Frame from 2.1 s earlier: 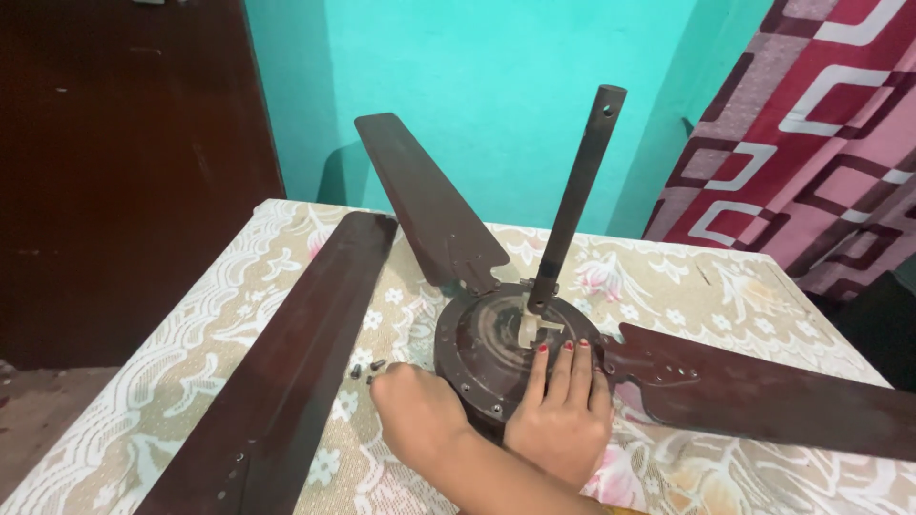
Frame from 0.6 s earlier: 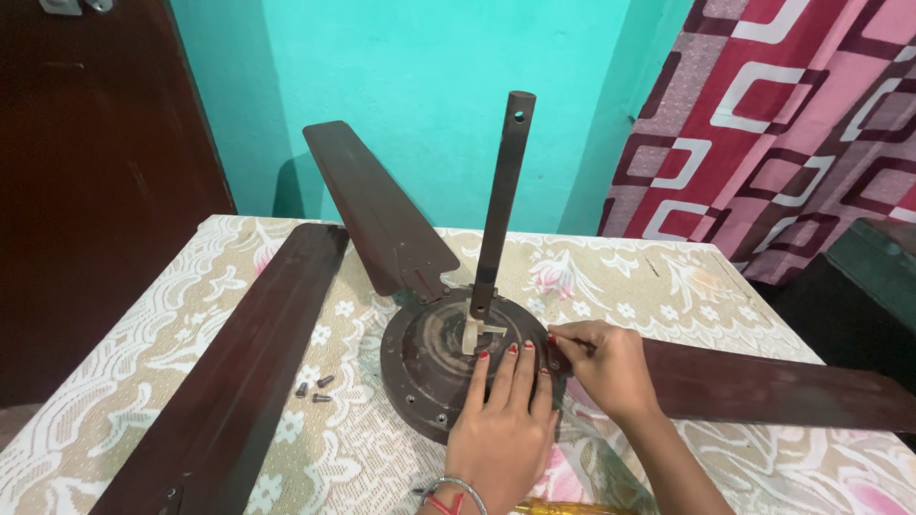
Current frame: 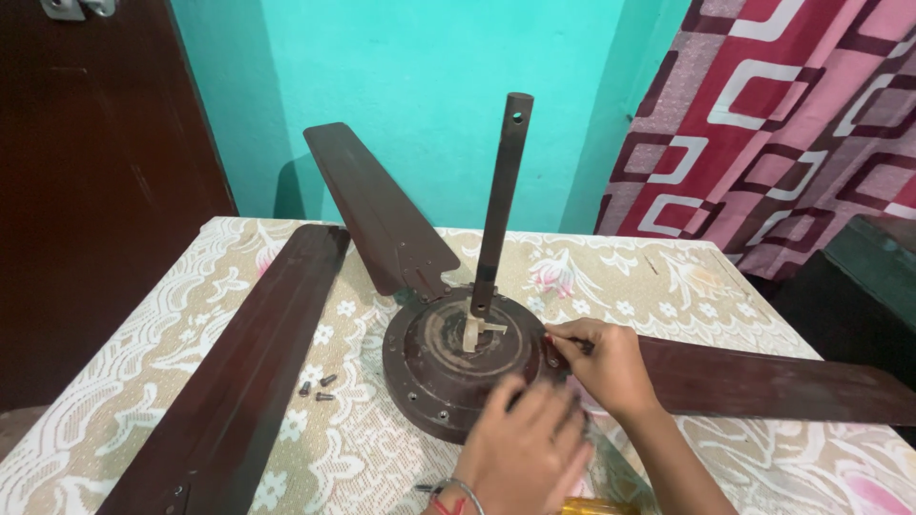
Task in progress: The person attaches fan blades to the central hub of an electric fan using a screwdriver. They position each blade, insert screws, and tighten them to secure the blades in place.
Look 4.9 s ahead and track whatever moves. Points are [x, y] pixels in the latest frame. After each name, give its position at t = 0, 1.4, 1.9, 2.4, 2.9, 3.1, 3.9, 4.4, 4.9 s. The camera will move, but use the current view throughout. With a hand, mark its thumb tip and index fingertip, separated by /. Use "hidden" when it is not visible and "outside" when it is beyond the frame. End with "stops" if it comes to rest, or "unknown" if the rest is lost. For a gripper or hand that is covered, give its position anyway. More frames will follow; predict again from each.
yellow-handled screwdriver: [575, 506] [604, 235] [599, 234] [606, 217] [613, 213] [610, 217] [604, 220] [598, 229] [602, 232]
left hand: [582, 453]/[566, 419] [598, 229]/[591, 160] [607, 234]/[592, 162] [597, 232]/[603, 152] [603, 227]/[611, 149] [608, 230]/[603, 156] [596, 248]/[598, 152] [595, 255]/[600, 151] [597, 259]/[608, 153]

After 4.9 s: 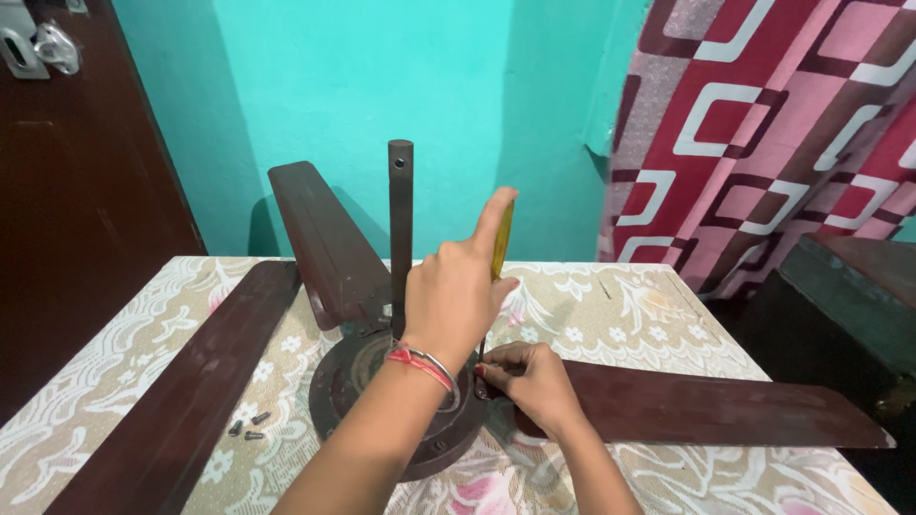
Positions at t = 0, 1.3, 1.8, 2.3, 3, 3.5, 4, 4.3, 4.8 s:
dark brown fan blade: [691, 408] [691, 408] [691, 408] [691, 408] [691, 408] [691, 408] [676, 400] [677, 394] [708, 378]
right hand: [483, 370]/[481, 366] [484, 369]/[483, 366] [484, 370]/[483, 367] [484, 371]/[483, 363] [488, 371]/[479, 365] [591, 353]/[603, 334] [640, 409]/[679, 422] [613, 391]/[626, 384] [624, 380]/[639, 375]

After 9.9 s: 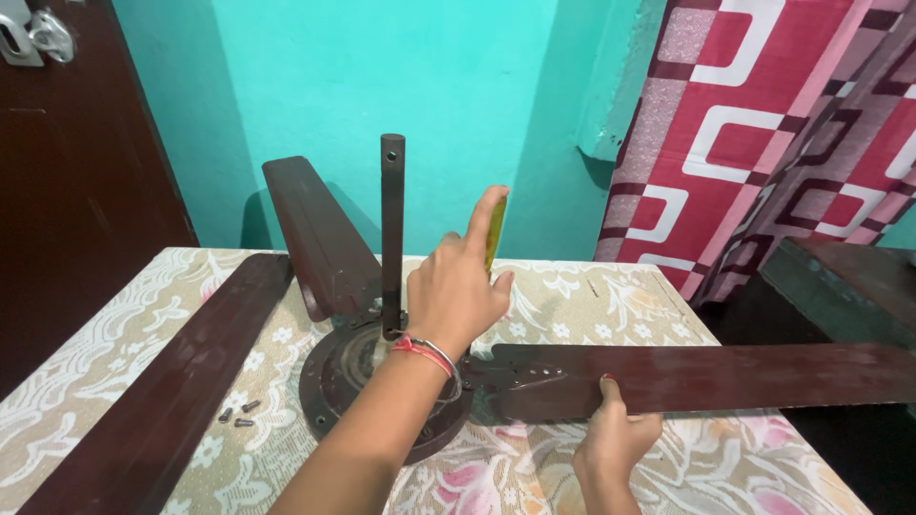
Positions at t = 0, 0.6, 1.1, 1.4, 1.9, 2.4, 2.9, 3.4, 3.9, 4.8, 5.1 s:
left hand: [501, 278]/[495, 182] [488, 276]/[492, 181] [494, 276]/[495, 181] [483, 279]/[497, 182] [491, 276]/[491, 182] [501, 279]/[486, 181] [487, 276]/[488, 176] [494, 276]/[496, 182] [498, 274]/[488, 180] [497, 278]/[493, 183] [484, 279]/[489, 184]

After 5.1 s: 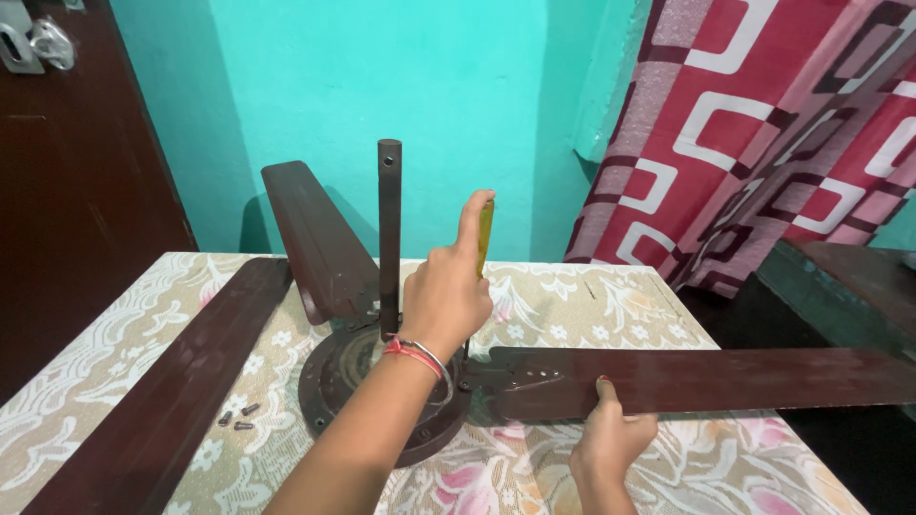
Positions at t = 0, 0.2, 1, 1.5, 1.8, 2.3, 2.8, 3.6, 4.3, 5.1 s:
yellow-handled screwdriver: [481, 259] [479, 265] [489, 264] [493, 251] [480, 262] [480, 263] [492, 259] [488, 259] [496, 254] [496, 246]
left hand: [479, 284]/[484, 190] [488, 285]/[482, 188] [501, 285]/[494, 192] [487, 291]/[496, 194] [491, 282]/[485, 190] [496, 285]/[486, 191] [482, 288]/[501, 192] [487, 288]/[495, 193] [491, 288]/[500, 194] [489, 279]/[497, 190]
right hand: [603, 378]/[617, 372] [602, 379]/[621, 371] [602, 381]/[620, 373] [601, 380]/[619, 371] [602, 380]/[615, 374] [602, 379]/[618, 373] [602, 379]/[618, 373] [603, 377]/[620, 369] [604, 378]/[617, 373] [580, 375]/[593, 367]

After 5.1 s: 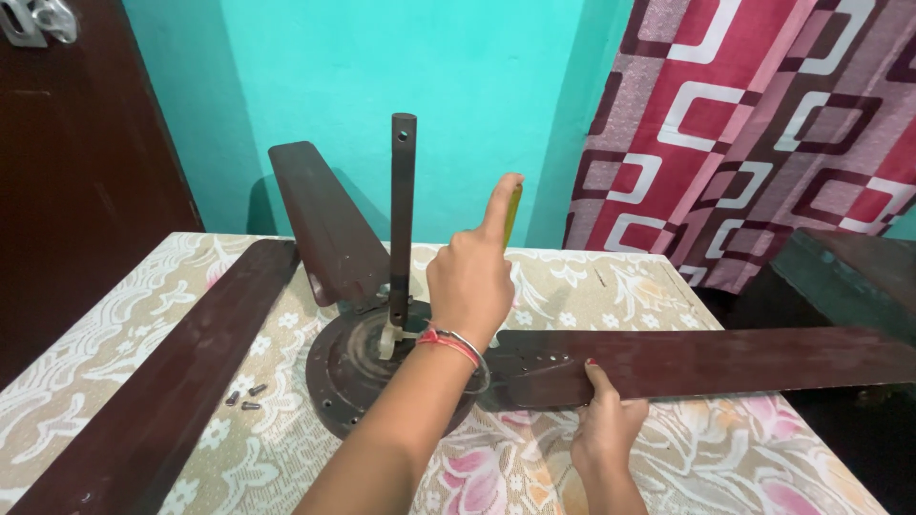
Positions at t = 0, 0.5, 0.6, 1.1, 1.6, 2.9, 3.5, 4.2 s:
yellow-handled screwdriver: [508, 232] [487, 254] [478, 253] [507, 506] [488, 492] [488, 492] [488, 492] hidden
dark brown fan blade: [701, 363] [707, 362] [706, 364] [695, 366] [687, 364] [691, 363] [567, 374] [567, 374]
left hand: [501, 265]/[512, 173] [494, 270]/[489, 171] [488, 262]/[479, 156] outside/[479, 499] [425, 448]/[451, 410] [427, 443]/[452, 406] [440, 457]/[419, 376] [450, 438]/[432, 375]
right hand: [590, 364]/[604, 356] [582, 359]/[591, 351] [583, 359]/[586, 354] [581, 366]/[587, 357] [566, 372]/[580, 356] [602, 368]/[630, 379] [456, 377]/[461, 333] [284, 394]/[274, 398]

